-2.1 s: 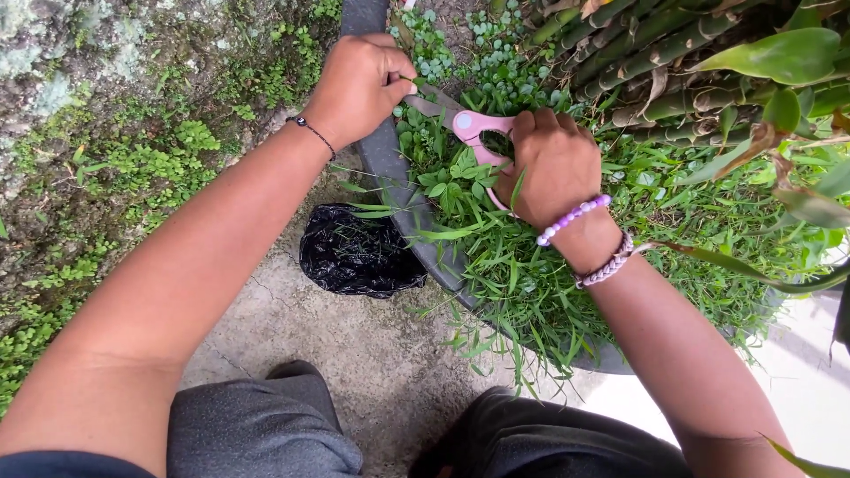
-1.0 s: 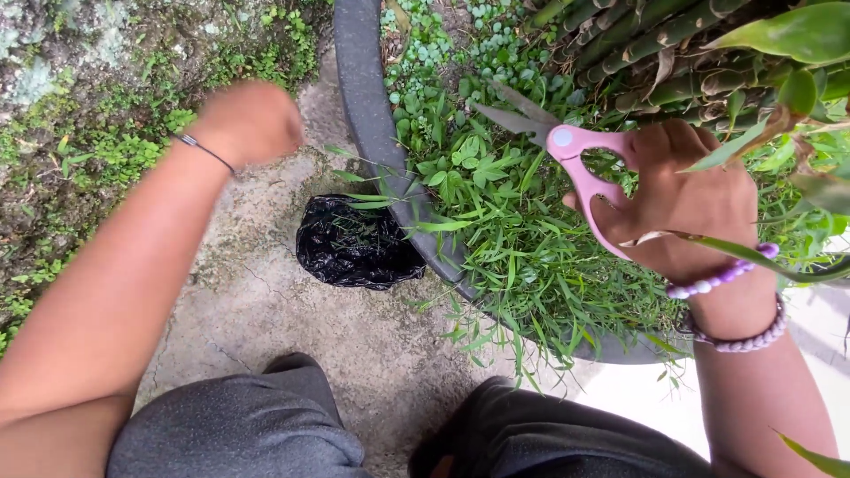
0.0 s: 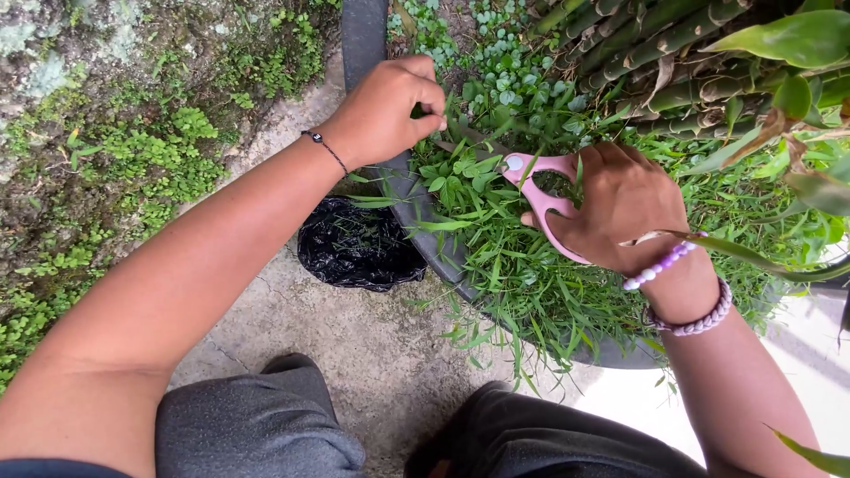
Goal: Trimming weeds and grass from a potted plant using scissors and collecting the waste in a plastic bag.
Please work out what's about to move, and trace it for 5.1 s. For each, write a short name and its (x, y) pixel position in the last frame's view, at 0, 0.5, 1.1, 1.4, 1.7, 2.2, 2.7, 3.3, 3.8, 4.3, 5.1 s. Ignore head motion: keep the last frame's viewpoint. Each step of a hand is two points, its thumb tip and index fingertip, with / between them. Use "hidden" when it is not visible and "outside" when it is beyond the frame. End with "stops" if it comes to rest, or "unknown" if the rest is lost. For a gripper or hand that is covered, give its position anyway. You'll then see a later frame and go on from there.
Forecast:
pink-handled scissors: (519, 167) (506, 159) (549, 145) (549, 166) (534, 181) (548, 242) (517, 240) (518, 227) (507, 211) (555, 214) (558, 227)
left hand: (449, 126)/(438, 127) (443, 107)/(431, 112) (423, 97)/(411, 104) (372, 95)/(362, 110) (335, 234)/(321, 239) (422, 216)/(403, 151) (434, 207)/(426, 186) (429, 185)/(437, 181) (430, 179)/(444, 175) (339, 221)/(335, 223) (453, 198)/(456, 138)
right hand: (544, 211)/(567, 173) (531, 194)/(547, 182) (561, 181)/(604, 153) (573, 211)/(605, 178) (564, 223)/(598, 185) (580, 267)/(623, 236) (544, 278)/(589, 245) (548, 263)/(582, 230) (529, 238)/(562, 233) (564, 268)/(619, 207) (569, 281)/(603, 241)

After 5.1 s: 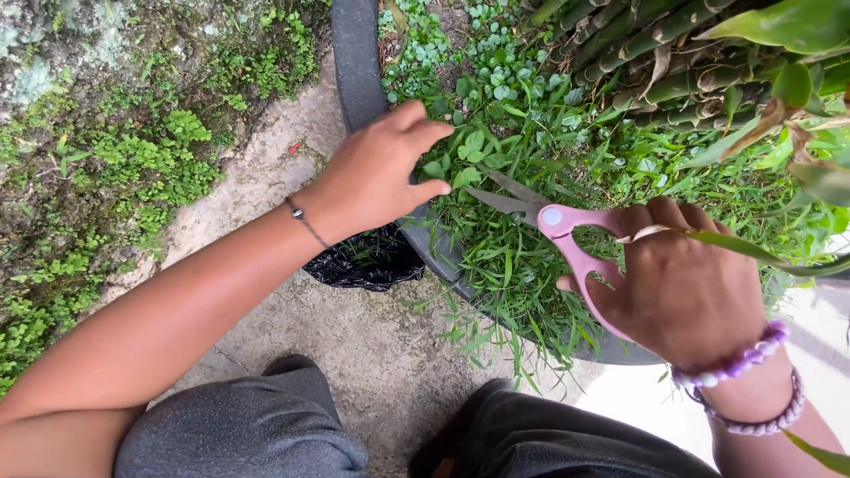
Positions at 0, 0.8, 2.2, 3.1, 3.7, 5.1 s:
pink-handled scissors: (555, 220) (503, 197) (523, 181) (515, 165) (538, 174) (501, 167)
broad-leaved weed sprig: (466, 154) (466, 145) (374, 245) stops
left hand: (448, 192)/(450, 131) (440, 155)/(456, 147) (390, 133)/(383, 149) (440, 109)/(439, 110) (340, 224)/(342, 232) (423, 119)/(424, 122)
right hand: (567, 275)/(601, 234) (514, 243)/(547, 203) (547, 221)/(568, 188) (545, 196)/(562, 196) (551, 223)/(594, 184) (537, 192)/(550, 183)

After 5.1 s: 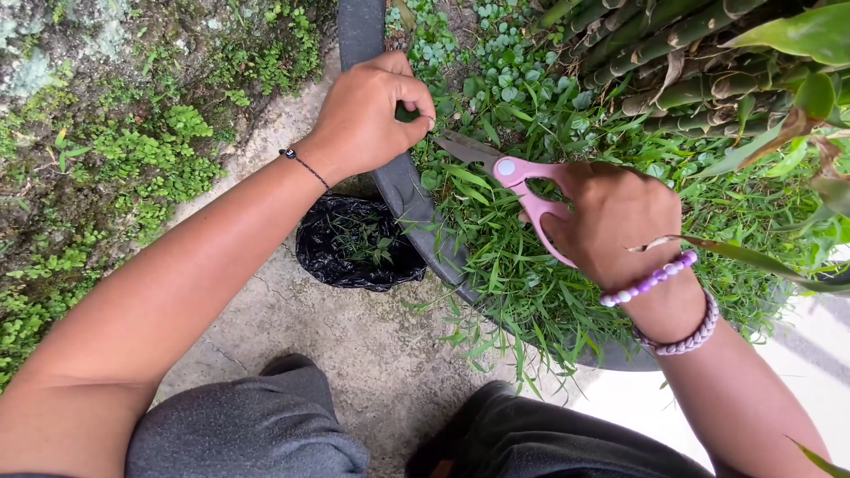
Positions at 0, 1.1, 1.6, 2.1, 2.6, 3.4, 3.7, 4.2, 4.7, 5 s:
pink-handled scissors: (510, 173) (533, 130) (556, 95) (616, 158) (619, 157) (546, 160) (549, 138) (546, 131) (550, 143) (540, 138)
left hand: (431, 122)/(432, 125) (364, 248)/(349, 249) (385, 146)/(380, 156) (508, 95)/(508, 65) (499, 101)/(506, 93) (498, 74)/(503, 68) (503, 65)/(506, 64) stops
right hand: (546, 199)/(559, 190) (548, 181)/(591, 146) (556, 138)/(570, 103) (637, 215)/(654, 189) (627, 226)/(653, 214) (552, 203)/(574, 201) (572, 181)/(586, 165) (563, 161)/(583, 174) (558, 186)/(595, 170) (557, 183)/(583, 172)

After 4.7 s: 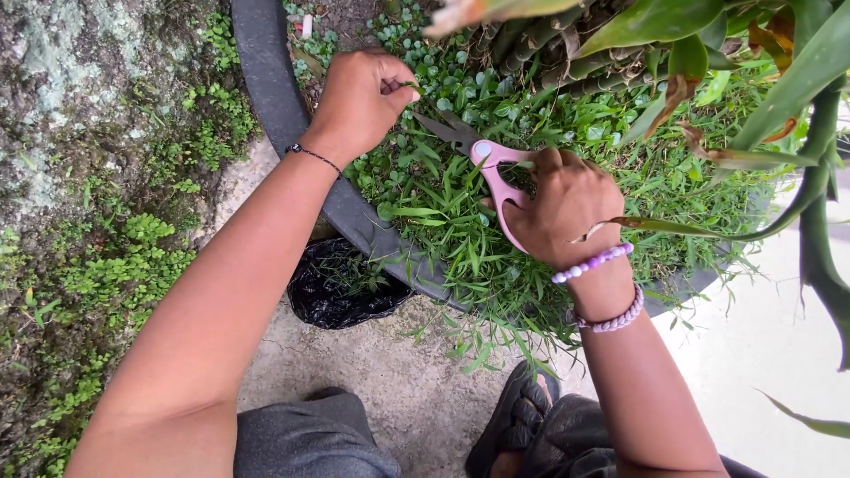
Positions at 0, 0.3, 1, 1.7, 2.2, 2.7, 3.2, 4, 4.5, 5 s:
pink-handled scissors: (485, 154) (475, 151) (511, 150) (479, 143) (485, 146) (489, 132) (449, 129) (472, 117) (479, 115) (462, 146)
left hand: (420, 91)/(421, 87) (421, 93)/(421, 86) (373, 129)/(378, 129) (363, 290)/(354, 294) (372, 118)/(383, 106) (379, 116)/(377, 113) (372, 101)/(367, 99) (367, 287)/(360, 291) (339, 243)/(343, 259) (356, 147)/(359, 141)
right hand: (504, 192)/(535, 165) (504, 188)/(525, 169) (507, 206)/(558, 168) (517, 170)/(529, 144) (541, 165)/(542, 148) (538, 150)/(536, 124) (487, 158)/(498, 142) (517, 145)/(537, 129) (512, 136)/(535, 114) (509, 164)/(514, 133)

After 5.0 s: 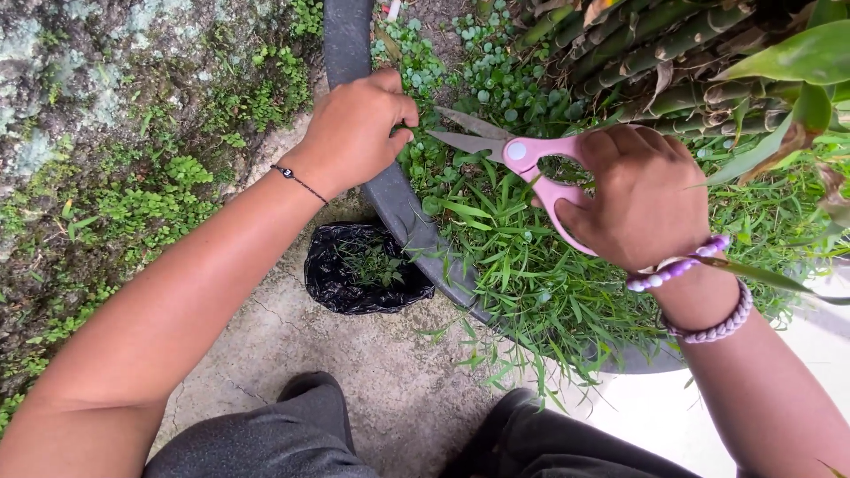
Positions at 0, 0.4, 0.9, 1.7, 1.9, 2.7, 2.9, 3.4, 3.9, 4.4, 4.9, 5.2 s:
pink-handled scissors: (521, 155) (499, 169) (499, 179) (526, 169) (511, 170) (488, 160) (501, 152) (518, 154) (533, 151) (490, 157) (478, 161) (492, 147)
left hand: (410, 135)/(415, 130) (409, 125)/(411, 139) (414, 129)/(413, 141) (418, 135)/(423, 135) (414, 129)/(419, 138) (418, 123)/(422, 124) (414, 118)/(418, 123) (379, 275)/(368, 280) (399, 183)/(402, 195) (381, 115)/(388, 130) (383, 116)/(391, 130) (386, 102)/(386, 119)
right hand: (565, 183)/(577, 154) (535, 196)/(545, 167) (539, 203)/(551, 193) (561, 198)/(583, 178) (545, 193)/(564, 181) (527, 181)/(531, 179) (533, 183)/(559, 160) (542, 194)/(581, 162) (572, 182)/(595, 166) (531, 179)/(537, 161) (520, 178)/(543, 194) (524, 184)/(554, 147)

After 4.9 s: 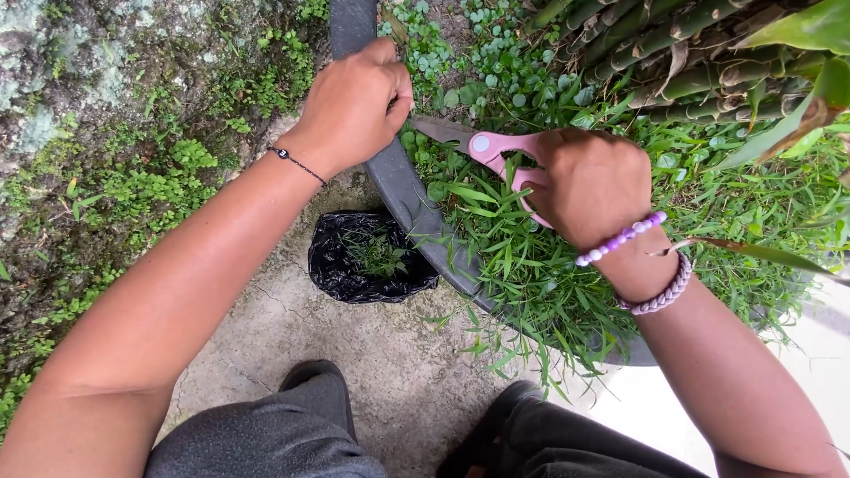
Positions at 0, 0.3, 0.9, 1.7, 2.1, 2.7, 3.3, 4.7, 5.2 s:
pink-handled scissors: (486, 147) (501, 133) (531, 132) (518, 174) (499, 169) (515, 164) (514, 153) (526, 184) (542, 178)
left hand: (390, 101)/(398, 115) (394, 86)/(394, 102) (369, 279)/(384, 266) (397, 133)/(409, 153) (413, 127)/(411, 143) (416, 123)/(408, 140) (397, 189)/(395, 205) (416, 142)/(423, 160) (413, 140)/(411, 155)
right hand: (528, 165)/(551, 181) (532, 171)/(564, 133) (570, 168)/(600, 145) (563, 202)/(565, 172) (536, 195)/(545, 179) (562, 188)/(566, 170) (555, 172)/(568, 163) (566, 222)/(579, 193) (580, 209)/(584, 188)

